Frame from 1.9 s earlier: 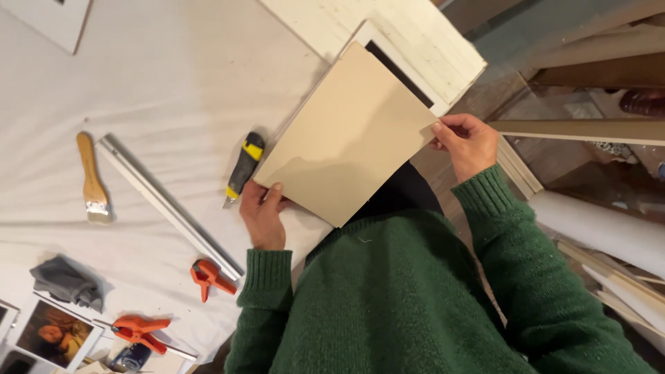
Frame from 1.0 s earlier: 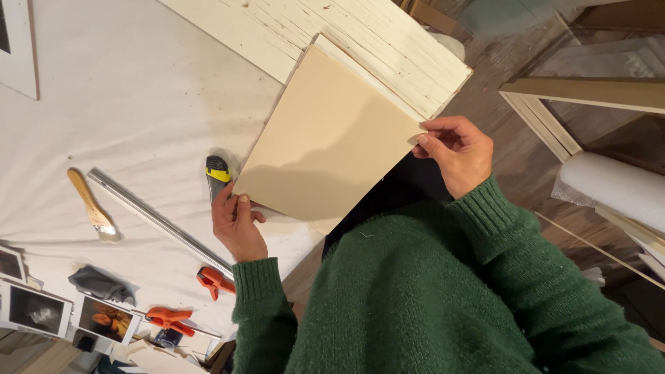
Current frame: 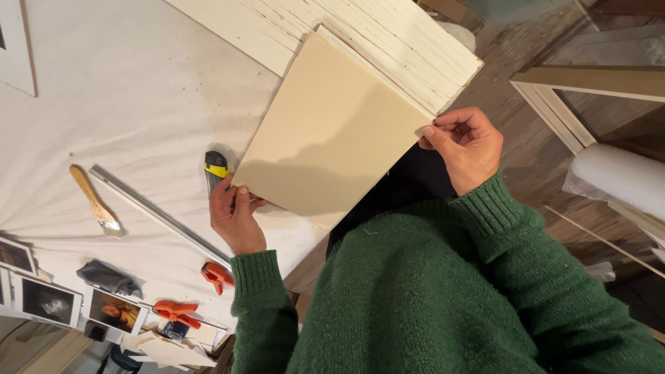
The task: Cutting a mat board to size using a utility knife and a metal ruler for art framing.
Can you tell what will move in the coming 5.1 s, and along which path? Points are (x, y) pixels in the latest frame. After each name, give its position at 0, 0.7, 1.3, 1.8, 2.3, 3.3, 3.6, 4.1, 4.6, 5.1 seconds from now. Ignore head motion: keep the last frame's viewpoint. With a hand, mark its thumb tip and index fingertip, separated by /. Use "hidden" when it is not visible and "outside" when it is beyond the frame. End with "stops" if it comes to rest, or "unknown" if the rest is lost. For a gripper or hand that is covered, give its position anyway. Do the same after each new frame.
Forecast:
beige mat board: (328, 134) (329, 136) (325, 137) (327, 136) (325, 138) (326, 136) (258, 216) stops
left hand: (242, 188)/(231, 177) (242, 188)/(231, 177) (242, 188)/(231, 176) (242, 188)/(230, 176) (242, 187)/(230, 175) (238, 191)/(229, 178) (223, 189)/(198, 182) (205, 201)/(181, 200) (174, 227)/(168, 226) (242, 208)/(212, 189)
right hand: (430, 129)/(439, 122) (431, 129)/(440, 122) (430, 128)/(441, 118) (428, 127)/(439, 117) (429, 128)/(441, 117) (433, 126)/(445, 115) (474, 106)/(467, 109) (486, 129)/(467, 135) (452, 146)/(436, 154) (324, 231)/(320, 207)

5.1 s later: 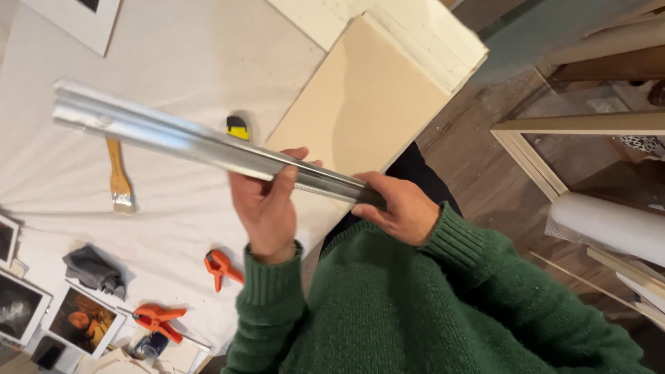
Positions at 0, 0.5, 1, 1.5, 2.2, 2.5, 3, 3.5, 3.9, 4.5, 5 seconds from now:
metal ruler: (229, 154) (329, 171) (353, 165) (341, 88) (353, 69) (347, 66) (343, 85) (341, 90) (339, 91) (337, 90) (334, 86)
yellow and black utility knife: (239, 130) (239, 130) (239, 130) (239, 130) (303, 149) (444, 172) (467, 157) (458, 164) (455, 163) (453, 158) (441, 132)
left hand: (288, 168)/(263, 147) (234, 156)/(221, 121) (255, 116)/(263, 121) (253, 144)/(224, 128) (298, 146)/(273, 114) (459, 186)/(447, 131) (376, 137)/(349, 99) (381, 141)/(355, 98) (376, 138)/(359, 96) stops
right hand: (359, 206)/(355, 184) (432, 190)/(423, 198) (447, 216)/(431, 202) (422, 161)/(414, 146) (431, 159)/(438, 136) (433, 189)/(437, 168) (452, 215)/(464, 165) (457, 178)/(460, 150) (456, 177)/(456, 149) (458, 171)/(454, 143) (448, 151)/(445, 120)

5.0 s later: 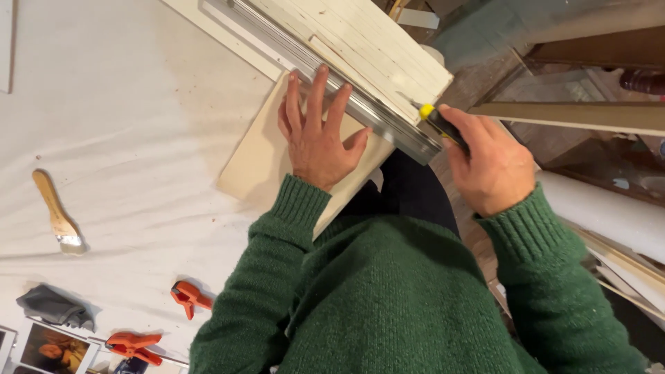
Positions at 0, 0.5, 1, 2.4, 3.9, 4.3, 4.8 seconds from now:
yellow and black utility knife: (442, 124) (367, 73) (352, 72) (361, 66) (461, 131) (463, 144) (461, 141)
right hand: (448, 143)/(445, 111) (383, 96)/(375, 59) (375, 94)/(364, 57) (375, 84)/(365, 54) (453, 154)/(463, 136) (458, 163)/(462, 138) (463, 161)/(461, 136)

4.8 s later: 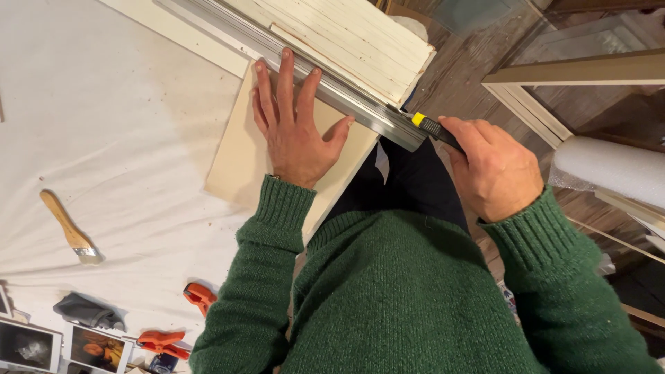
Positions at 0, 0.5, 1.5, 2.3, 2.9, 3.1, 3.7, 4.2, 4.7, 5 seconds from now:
yellow and black utility knife: (436, 131) (435, 126) (331, 62) (361, 64) (435, 131) (436, 132) (433, 132) (431, 133) (463, 129) (453, 140)
left hand: (349, 117)/(316, 72) (347, 117)/(314, 73) (349, 121)/(317, 72) (347, 124)/(316, 77) (346, 119)/(313, 75) (346, 120)/(313, 74) (348, 119)/(313, 74) (346, 120)/(311, 75) (375, 118)/(303, 80) (379, 117)/(279, 69)
right hand: (450, 147)/(446, 119) (453, 143)/(445, 116) (348, 83)/(338, 47) (377, 86)/(370, 49) (446, 147)/(444, 119) (447, 146)/(443, 119) (448, 148)/(442, 121) (446, 150)/(438, 120) (469, 149)/(474, 113) (466, 159)/(456, 117)

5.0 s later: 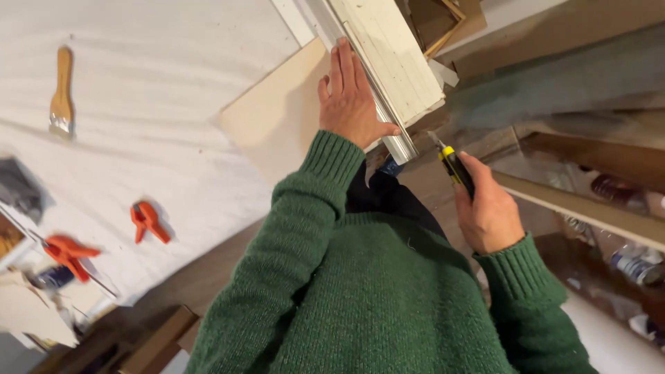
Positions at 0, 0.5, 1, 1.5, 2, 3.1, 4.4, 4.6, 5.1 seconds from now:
metal ruler: (353, 57) (349, 52) (353, 51) (352, 51) (362, 51) (354, 44) (355, 42) (354, 40) (357, 44)
yellow and black utility knife: (456, 170) (411, 93) (378, 49) (374, 46) (449, 164) (376, 35) (385, 32) (380, 30) (415, 92)
left hand: (402, 132)/(347, 54) (405, 133)/(346, 49) (410, 141)/(357, 55) (413, 141)/(363, 56) (414, 136)/(359, 51) stops
right hand: (459, 189)/(466, 154) (420, 114)/(410, 76) (390, 70)/(376, 28) (383, 63)/(371, 28) (460, 174)/(448, 148) (387, 53)/(373, 15) (395, 50)/(382, 14) (390, 48)/(377, 11) (426, 105)/(414, 78)

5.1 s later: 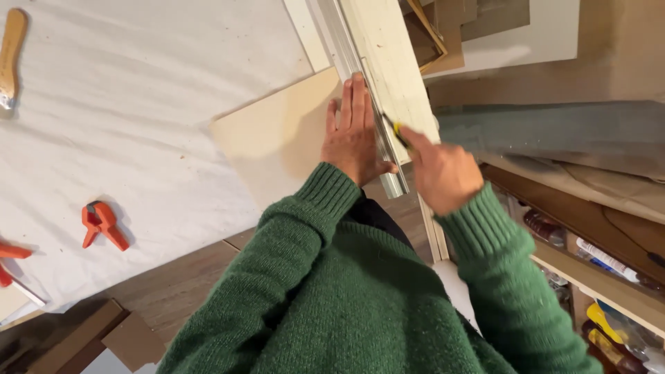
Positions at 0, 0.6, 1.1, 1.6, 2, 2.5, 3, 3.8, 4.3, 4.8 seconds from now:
metal ruler: (355, 81) (355, 79) (354, 78) (355, 76) (356, 79) (356, 76) (352, 74) (356, 72) stops
yellow and black utility knife: (405, 139) (452, 180) (386, 84) (383, 86) (424, 203) (410, 131) (381, 78) (434, 210) (407, 109) (382, 75)
right hand: (413, 153)/(406, 127) (449, 197)/(461, 170) (390, 103)/(388, 68) (387, 104)/(384, 69) (432, 206)/(422, 176) (413, 150)/(413, 119) (385, 94)/(382, 62) (443, 226)/(433, 206) (409, 128)/(409, 95) (387, 90)/(383, 55)

